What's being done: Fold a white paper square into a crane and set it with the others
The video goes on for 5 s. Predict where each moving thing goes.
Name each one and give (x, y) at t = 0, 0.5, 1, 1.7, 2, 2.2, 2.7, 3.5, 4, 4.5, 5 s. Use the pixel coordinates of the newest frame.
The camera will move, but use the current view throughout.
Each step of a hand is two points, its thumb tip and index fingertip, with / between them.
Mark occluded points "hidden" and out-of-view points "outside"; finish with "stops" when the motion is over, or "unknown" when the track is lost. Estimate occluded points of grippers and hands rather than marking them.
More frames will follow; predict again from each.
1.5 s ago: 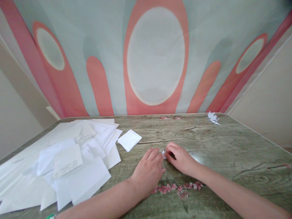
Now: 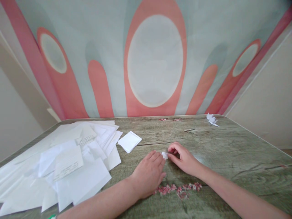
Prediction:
small folded white paper: (165, 156) (164, 156) (164, 155) (164, 155) (164, 155) (164, 156) (163, 156) (164, 155) (165, 152) (171, 144) (168, 149)
left hand: (168, 175)/(167, 160) (168, 174)/(167, 160) (166, 174)/(167, 161) (166, 173)/(167, 160) (166, 173)/(166, 161) (166, 173)/(167, 160) (165, 172)/(165, 161) (161, 159)/(160, 154) (162, 155)/(159, 157) (174, 149)/(167, 144) (170, 146)/(169, 146)
right hand: (170, 155)/(170, 153) (168, 158)/(168, 157) (167, 157)/(168, 160) (167, 156)/(167, 154) (167, 155)/(169, 152) (167, 153)/(169, 151) (165, 154)/(168, 150) (165, 154)/(167, 153) (166, 155)/(170, 157) (174, 145)/(173, 150) (172, 147)/(171, 152)

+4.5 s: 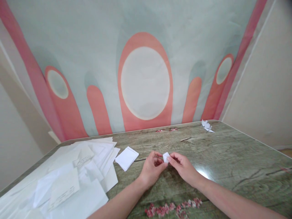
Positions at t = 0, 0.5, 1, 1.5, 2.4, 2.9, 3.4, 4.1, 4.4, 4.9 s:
small folded white paper: (166, 158) (164, 162) (164, 163) (166, 167) (166, 166) (165, 164) (164, 167) (165, 164) (166, 163) (166, 162)
left hand: (169, 163)/(163, 158) (165, 159)/(164, 159) (163, 158)/(163, 162) (166, 163)/(165, 165) (166, 163)/(165, 165) (163, 160)/(163, 163) (165, 162)/(164, 160) (164, 162)/(163, 162) (165, 161)/(162, 163) (163, 160)/(164, 159)
right hand: (169, 158)/(169, 163) (167, 160)/(167, 166) (166, 161)/(167, 166) (167, 163)/(167, 164) (167, 164)/(169, 168) (168, 164)/(167, 166) (165, 164)/(165, 170) (166, 161)/(166, 167) (168, 159)/(166, 164) (169, 158)/(168, 157)

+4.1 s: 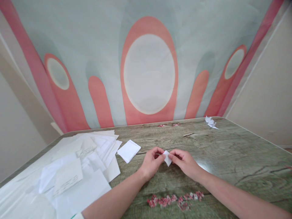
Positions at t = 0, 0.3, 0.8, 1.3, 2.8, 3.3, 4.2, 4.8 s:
left hand: (167, 156)/(165, 156) (167, 155)/(164, 157) (166, 154)/(167, 153) (168, 157)/(170, 155) (169, 157)/(168, 150) (170, 159)/(169, 150) (170, 161)/(168, 151) (167, 161)/(168, 148)
right hand: (169, 155)/(168, 161) (170, 153)/(169, 158) (172, 152)/(171, 151) (171, 153)/(169, 152) (172, 154)/(168, 149) (170, 156)/(168, 150) (171, 155)/(171, 153) (170, 155)/(170, 150)

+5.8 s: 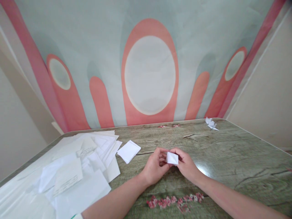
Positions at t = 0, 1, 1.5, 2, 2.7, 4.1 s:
small folded white paper: (172, 159) (165, 160) stops
left hand: (173, 166)/(169, 154) (162, 162)/(169, 156) (162, 160)/(168, 158) stops

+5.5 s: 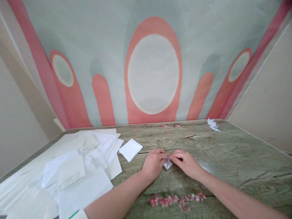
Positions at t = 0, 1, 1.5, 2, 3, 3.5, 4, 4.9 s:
left hand: (167, 159)/(171, 160) (167, 159)/(172, 159) (166, 160)/(172, 158) (165, 160)/(170, 157) (164, 157)/(170, 156) (165, 156)/(169, 154) (167, 158)/(170, 156) (166, 157)/(172, 156)

